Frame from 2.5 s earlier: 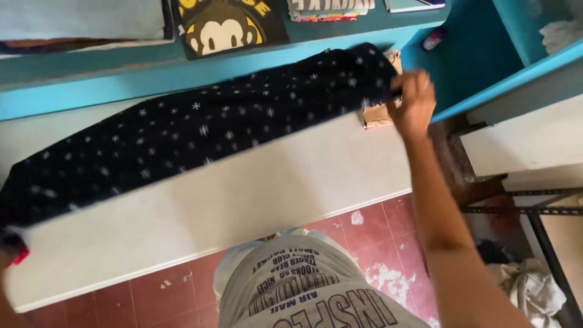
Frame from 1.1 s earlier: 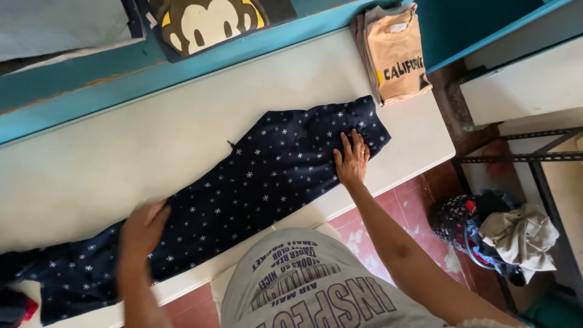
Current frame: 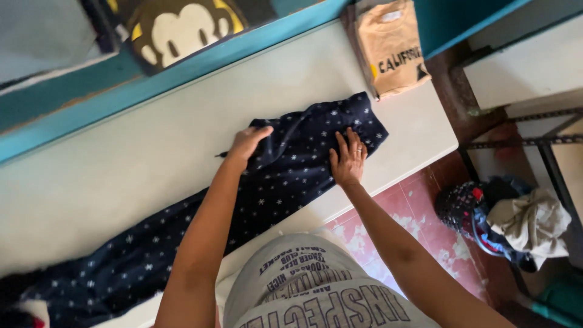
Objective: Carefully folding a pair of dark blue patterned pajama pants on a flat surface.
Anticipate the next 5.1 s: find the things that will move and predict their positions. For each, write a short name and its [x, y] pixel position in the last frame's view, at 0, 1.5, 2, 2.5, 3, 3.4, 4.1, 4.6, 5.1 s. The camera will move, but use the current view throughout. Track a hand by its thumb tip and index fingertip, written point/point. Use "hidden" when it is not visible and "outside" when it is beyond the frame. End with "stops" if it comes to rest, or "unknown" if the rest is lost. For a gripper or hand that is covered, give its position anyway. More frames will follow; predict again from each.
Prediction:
dark blue snowflake pajama pants: [241, 202] [278, 197] [264, 203] [247, 208] [248, 202] [250, 202] [250, 203] [265, 205] [271, 202]
left hand: [270, 130]/[267, 135] [232, 212]/[226, 198] [132, 287]/[118, 294] [109, 281]/[89, 288] [105, 309]/[102, 295] [109, 309]/[103, 299] [212, 196]/[196, 183] [254, 194]/[252, 193] [259, 204]/[260, 185]
right hand: [332, 150]/[339, 132] [395, 126]/[414, 110] [344, 134]/[356, 121] [335, 138]/[347, 123] [334, 138]/[344, 124] [335, 138]/[345, 123] [297, 165]/[297, 151] [285, 125]/[286, 117] [291, 129]/[293, 119]

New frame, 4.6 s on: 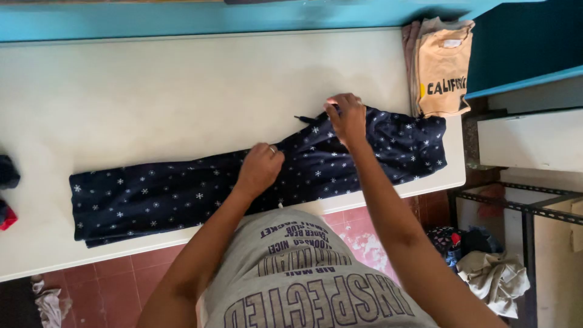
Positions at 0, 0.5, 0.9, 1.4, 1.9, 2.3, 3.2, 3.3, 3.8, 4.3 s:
dark blue snowflake pajama pants: [284, 177] [287, 177] [285, 178] [268, 176] [256, 178] [259, 166] [261, 163] [263, 162] [281, 176] [255, 142]
left hand: [278, 162]/[277, 160] [279, 173]/[286, 156] [274, 175]/[278, 167] [131, 166]/[105, 168] [73, 199]/[59, 208] [54, 175]/[55, 189] [113, 215]/[108, 207] [110, 206]/[109, 201] unknown
right hand: [329, 107]/[332, 100] [328, 115]/[333, 106] [338, 101]/[342, 99] [305, 122]/[307, 121] [286, 170]/[285, 159] [300, 164]/[311, 140] [428, 157]/[424, 158] [438, 150]/[443, 152] [496, 146]/[531, 147] [397, 88]/[424, 73]

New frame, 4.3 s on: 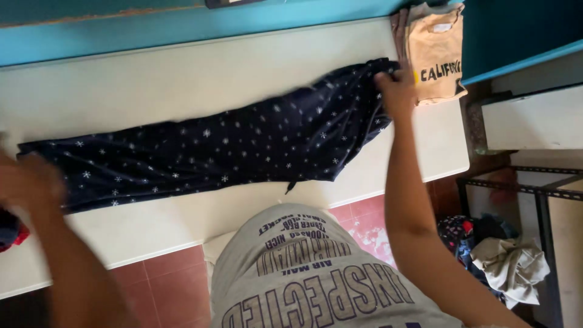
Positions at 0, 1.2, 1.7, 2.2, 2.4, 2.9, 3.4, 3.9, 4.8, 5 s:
dark blue snowflake pajama pants: [241, 146] [234, 144] stops
left hand: [63, 158]/[44, 146] [28, 193]/[37, 192] [53, 188]/[47, 189] [37, 170]/[29, 172] [41, 176]/[38, 180] outside [16, 207]/[17, 207] [47, 196]/[44, 199] [7, 203]/[9, 212] [45, 207]/[41, 212]
right hand: [378, 78]/[404, 60] [336, 108]/[353, 91] [337, 107]/[354, 91] [338, 107]/[355, 90] [337, 106]/[354, 90] [339, 106]/[356, 89] [337, 107]/[354, 90] [278, 168]/[280, 158] [288, 170]/[290, 163] [286, 163]/[287, 155]

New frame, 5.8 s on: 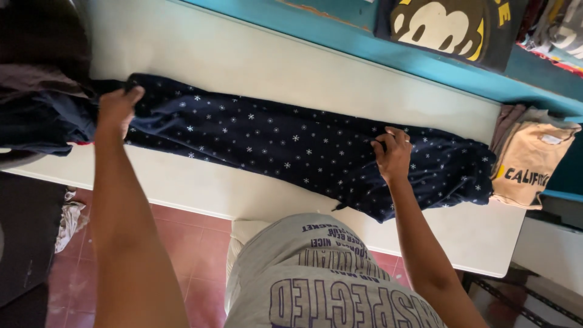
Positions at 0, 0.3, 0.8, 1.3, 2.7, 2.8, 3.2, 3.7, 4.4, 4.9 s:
left hand: [138, 91]/[127, 102] [110, 88]/[111, 88] [106, 93]/[106, 92] [139, 99]/[135, 106] [130, 105]/[126, 112] [133, 111]/[127, 120] [123, 102]/[117, 111] [139, 98]/[128, 101] [111, 101]/[122, 103] [112, 95]/[110, 91]
right hand: [374, 142]/[380, 138] [378, 138]/[383, 135] [379, 134]/[384, 130] [373, 134]/[381, 126] [380, 129]/[385, 126] [380, 128]/[385, 126] stops

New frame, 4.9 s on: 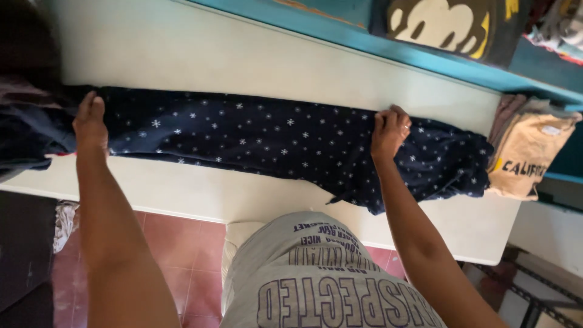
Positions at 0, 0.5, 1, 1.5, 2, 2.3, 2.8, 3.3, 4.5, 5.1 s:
dark blue snowflake pajama pants: [302, 141] [298, 130] [306, 136] [311, 111] [307, 122] [302, 124] [298, 123] [302, 123] [310, 153] [309, 156]
right hand: [380, 114]/[383, 112] [390, 144]/[397, 137] [392, 204]/[397, 202] [449, 197]/[448, 195] [443, 195]/[440, 196] [424, 194]/[430, 198] [416, 195]/[428, 197] [453, 192]/[466, 200] [411, 201]/[434, 187] [412, 199]/[435, 186]

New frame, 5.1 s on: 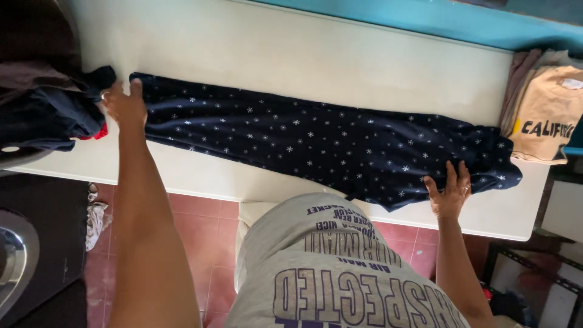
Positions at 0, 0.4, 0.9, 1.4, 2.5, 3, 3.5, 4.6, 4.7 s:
dark blue snowflake pajama pants: [312, 140] [312, 142] [312, 144] [312, 144] [310, 143] [307, 143] [310, 135] [309, 128] [311, 127]
left hand: [134, 83]/[123, 83] [120, 79]/[123, 82] [130, 82]/[128, 87] [141, 93]/[127, 84] [135, 119]/[128, 126] [151, 115]/[139, 103] [248, 115]/[230, 92] [238, 98]/[217, 76] [237, 98]/[217, 77]
right hand: [424, 178]/[449, 162] [425, 178]/[449, 163] [427, 179]/[451, 163] [425, 178]/[450, 163] [427, 175]/[451, 160] [421, 171]/[444, 155] [385, 148]/[404, 131] [409, 154]/[422, 142] [409, 154]/[425, 139]

